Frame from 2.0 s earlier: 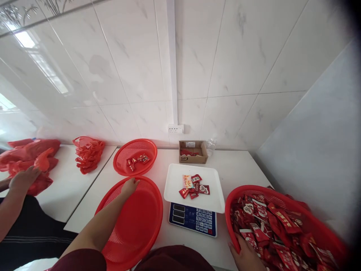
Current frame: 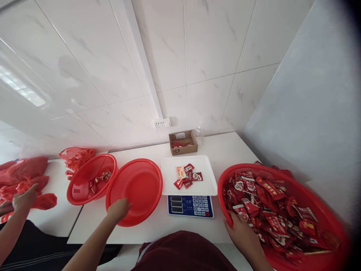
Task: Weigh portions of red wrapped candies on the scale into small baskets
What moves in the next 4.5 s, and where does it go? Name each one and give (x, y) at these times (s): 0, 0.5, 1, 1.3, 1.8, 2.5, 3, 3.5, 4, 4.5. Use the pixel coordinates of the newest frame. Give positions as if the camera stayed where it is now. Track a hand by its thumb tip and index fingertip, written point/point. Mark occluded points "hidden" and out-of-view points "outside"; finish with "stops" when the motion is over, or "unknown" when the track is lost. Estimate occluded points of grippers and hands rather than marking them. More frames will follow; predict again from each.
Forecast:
handful of red and orange candies: (180, 177) (181, 175) (175, 173) (147, 174) (145, 191) stops
handful of red wrapped candies: (192, 175) (192, 175) (192, 175) (192, 175) (192, 175) (195, 171) (151, 171) (150, 180) stops
left hand: (131, 203)/(130, 204) (190, 187)/(186, 170) (178, 175)/(181, 169) (150, 177)/(152, 169) (194, 187)/(191, 166) (202, 177)/(200, 172) (158, 168)/(155, 165) (161, 191)/(159, 185) (159, 205)/(158, 195) (158, 205)/(159, 195)
right hand: (227, 218)/(227, 212) (228, 217)/(227, 211) (229, 217)/(227, 210) (229, 218)/(226, 211) (229, 217)/(227, 210) (229, 218)/(226, 209) (229, 218)/(227, 210) (228, 217)/(227, 211) (227, 218)/(229, 206) (230, 206)/(238, 200)

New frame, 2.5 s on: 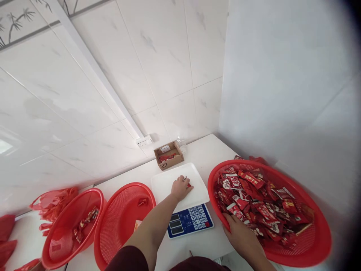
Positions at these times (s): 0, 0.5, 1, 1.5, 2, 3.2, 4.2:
handful of red wrapped candies: (186, 183) (142, 196) (143, 206) stops
handful of red wrapped candies: hidden hidden hidden hidden hidden (247, 196) (179, 188)
left hand: (192, 187)/(190, 182) (147, 191)/(145, 188) (156, 216)/(153, 209) (156, 233)/(154, 221) (156, 234)/(155, 221) (152, 219)/(151, 207) (152, 243)/(152, 223)
right hand: (226, 223)/(222, 215) (226, 223)/(223, 216) (225, 223)/(224, 217) (224, 225)/(224, 210) (224, 210)/(230, 201) (236, 195)/(237, 187) (193, 185)/(199, 175)

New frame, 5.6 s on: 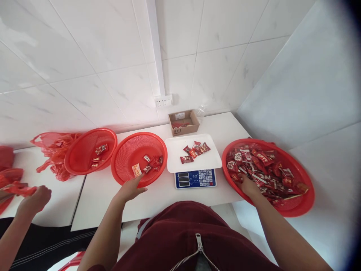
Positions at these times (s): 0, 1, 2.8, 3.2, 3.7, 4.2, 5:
left hand: (146, 188)/(144, 173) (161, 183)/(158, 171) (160, 179)/(158, 173) stops

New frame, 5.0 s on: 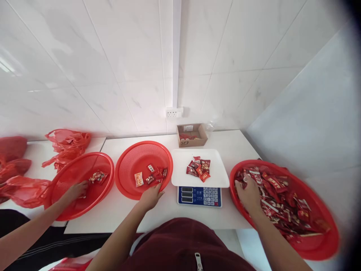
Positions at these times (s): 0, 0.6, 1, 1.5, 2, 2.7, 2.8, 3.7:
small red plastic basket: (144, 169) (144, 169) (144, 169) (144, 169) (144, 169) (144, 169) (144, 169) (144, 180)
small bunch of red wrapped candies: hidden hidden hidden (253, 197) (204, 169) stops
left hand: (163, 191)/(162, 185) (165, 188)/(163, 183) (165, 188)/(163, 183) (165, 188)/(163, 183) (165, 188)/(163, 183) (166, 187)/(163, 182) (166, 187)/(163, 182) (133, 192)/(128, 179)
right hand: (236, 181)/(241, 174) (243, 200)/(246, 198) (246, 200)/(245, 200) (253, 195)/(253, 194) (231, 173)/(229, 168) (234, 193)/(234, 192) (233, 193)/(234, 192) unknown

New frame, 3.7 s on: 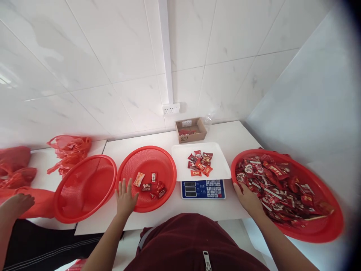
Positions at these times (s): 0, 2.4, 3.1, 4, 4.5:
small red plastic basket: (146, 178) (82, 212) stops
handful of red wrapped candies: (196, 163) (196, 162) (187, 161) (147, 169) (147, 169)
left hand: (136, 191)/(130, 179) (207, 180)/(203, 158) (195, 163)/(192, 158) (171, 162)/(167, 153) (215, 177)/(212, 158)

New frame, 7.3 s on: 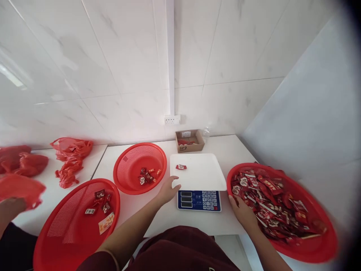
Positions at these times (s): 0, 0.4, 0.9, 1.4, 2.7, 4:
handful of dark red wrapped candies: hidden hidden hidden hidden (244, 200) (212, 204)
left hand: (179, 185)/(179, 178) (189, 179)/(184, 165) (188, 181)/(183, 168) (193, 190)/(187, 177) (199, 198)/(195, 183) (207, 188)/(206, 191)
right hand: (231, 197)/(231, 197) (231, 196)/(231, 197) (232, 196)/(229, 194) (251, 207)/(249, 198) (240, 201)/(239, 195) (206, 185)/(200, 183)

